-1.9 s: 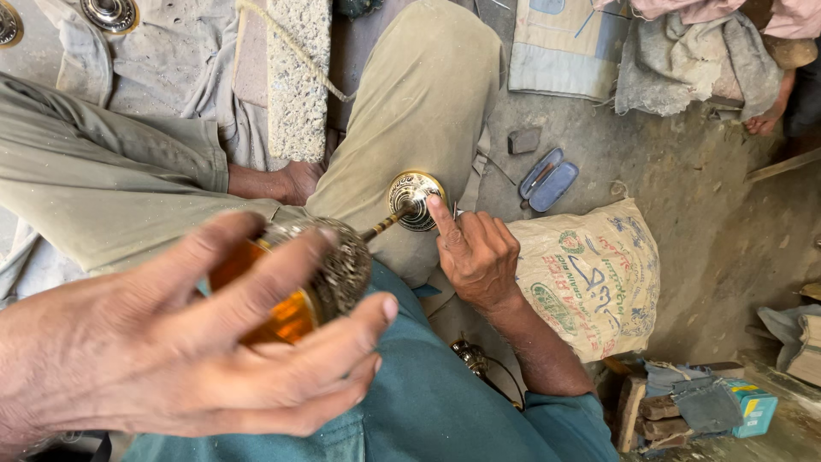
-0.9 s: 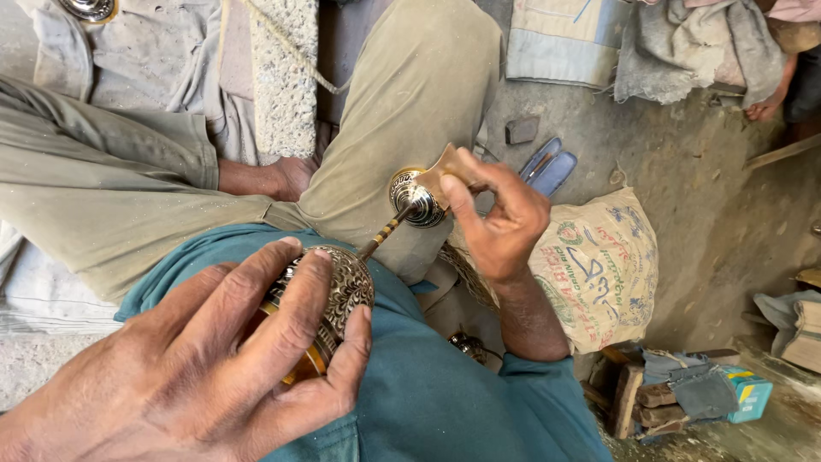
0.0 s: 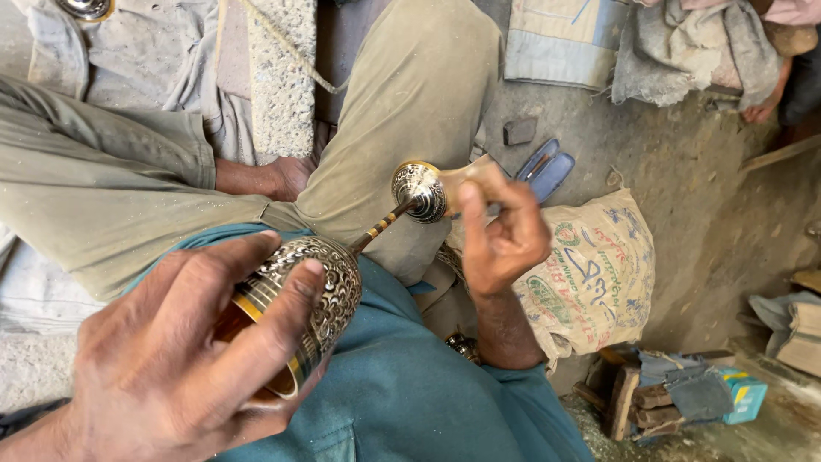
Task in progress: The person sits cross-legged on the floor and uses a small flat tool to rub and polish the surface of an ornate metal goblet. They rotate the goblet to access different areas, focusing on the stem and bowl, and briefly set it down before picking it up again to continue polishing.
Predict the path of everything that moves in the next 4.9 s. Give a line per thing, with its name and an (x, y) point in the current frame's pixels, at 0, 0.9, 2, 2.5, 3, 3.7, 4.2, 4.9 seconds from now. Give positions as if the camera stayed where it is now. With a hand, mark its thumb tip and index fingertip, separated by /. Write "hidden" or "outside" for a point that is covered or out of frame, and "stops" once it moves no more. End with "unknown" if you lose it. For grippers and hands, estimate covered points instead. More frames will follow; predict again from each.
ornate engraved metal goblet: (314, 285) (279, 267) (342, 286) (340, 302) (334, 287) (298, 264) (291, 248) (329, 284)
small flat brown polishing tool: (467, 182) (458, 202) (499, 175) (475, 183) (520, 175) (501, 169) (489, 166) (533, 153)
left hand: (307, 350)/(312, 275) (299, 307)/(215, 227) (307, 361)/(279, 290) (320, 352)/(270, 270) (343, 362)/(275, 265) (295, 324)/(194, 236) (281, 317)/(297, 255) (295, 308)/(336, 317)
right hand: (462, 193)/(478, 175) (464, 214)/(440, 187) (534, 196)/(552, 192) (499, 182)/(523, 173) (498, 195)/(521, 190) (461, 200)/(461, 172) (486, 177)/(463, 136) (520, 163)/(550, 146)

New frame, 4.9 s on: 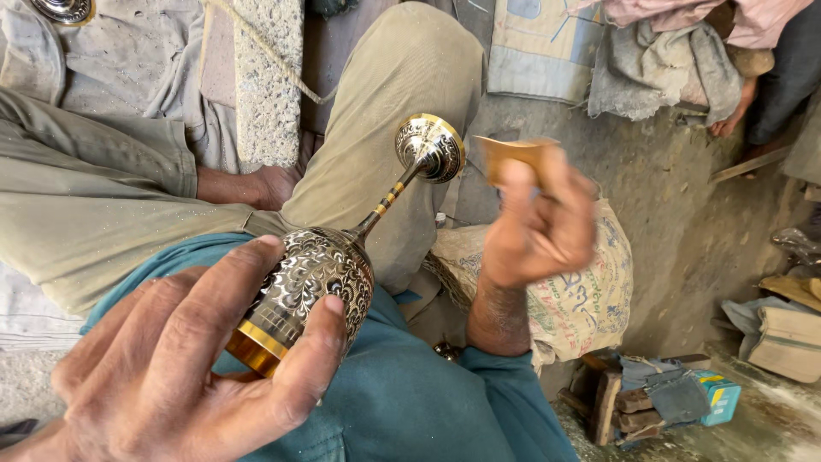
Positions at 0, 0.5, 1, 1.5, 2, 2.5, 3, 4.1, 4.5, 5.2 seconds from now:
ornate engraved metal goblet: (323, 275) (320, 279) (314, 267) (310, 261) (290, 240) (297, 238) (316, 256) (305, 232) stops
small flat brown polishing tool: (511, 158) (455, 158) (468, 146) (472, 175) (475, 158) (477, 147) (480, 135) (468, 185) (464, 201) (482, 153)
left hand: (289, 300)/(331, 304) (289, 290)/(324, 288) (309, 298)/(341, 278) (315, 332)/(272, 246) (246, 282)/(320, 287) (302, 313)/(272, 213) (314, 324)/(291, 255) (294, 328)/(280, 216) (303, 294)/(223, 177) (315, 293)/(220, 184)
right hand: (499, 167)/(525, 151) (481, 168)/(505, 156) (485, 170)/(510, 164) (467, 175)/(440, 137) (477, 173)/(449, 133) (459, 205)/(467, 174) (473, 149)/(498, 130) (466, 174)/(455, 127) (474, 201)/(494, 173) (492, 167)/(514, 163)

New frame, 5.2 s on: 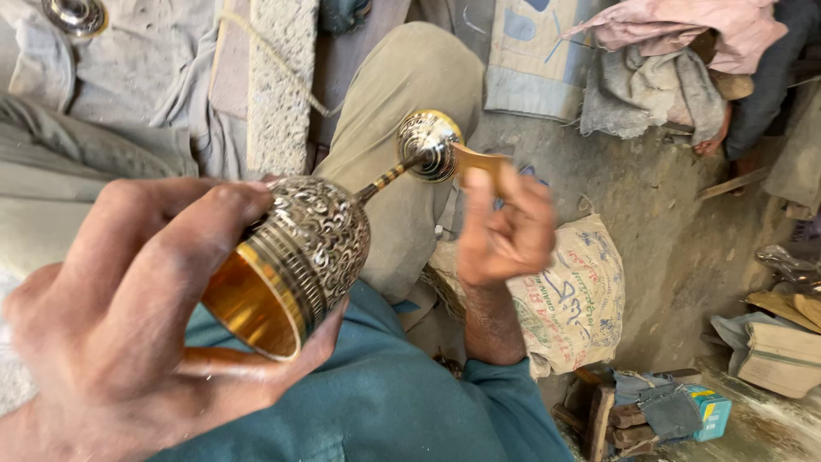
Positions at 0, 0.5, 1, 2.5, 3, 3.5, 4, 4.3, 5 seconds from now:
ornate engraved metal goblet: (316, 231) (309, 219) (317, 223) (318, 216) (457, 137) (552, 83) (457, 63) (484, 65) (478, 67)
small flat brown polishing tool: (480, 167) hidden hidden (505, 204) hidden hidden hidden hidden hidden
left hand: (321, 295)/(236, 188) (307, 288)/(238, 156) (281, 293)/(325, 218) (298, 310)/(193, 181) unknown
right hand: (489, 180)/(510, 177) (478, 176)/(463, 128) (466, 186)/(460, 144) (514, 210)/(537, 201) (422, 234)/(422, 226) (470, 274)/(454, 253) (486, 301)/(470, 295) (444, 302)/(429, 298) (463, 268)/(446, 262)

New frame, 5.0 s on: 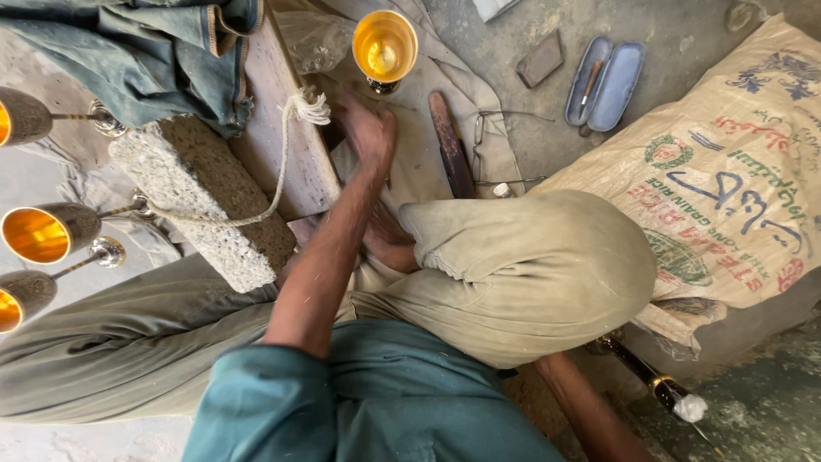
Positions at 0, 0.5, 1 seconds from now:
small crumpled plastic bag: (314, 41) (333, 82) (350, 118)
left hand: (384, 108)/(346, 75) (369, 76)/(326, 42) (358, 128)/(352, 123)
right hand: (522, 292)/(514, 272) (591, 360)/(602, 301) (561, 368)/(583, 305)

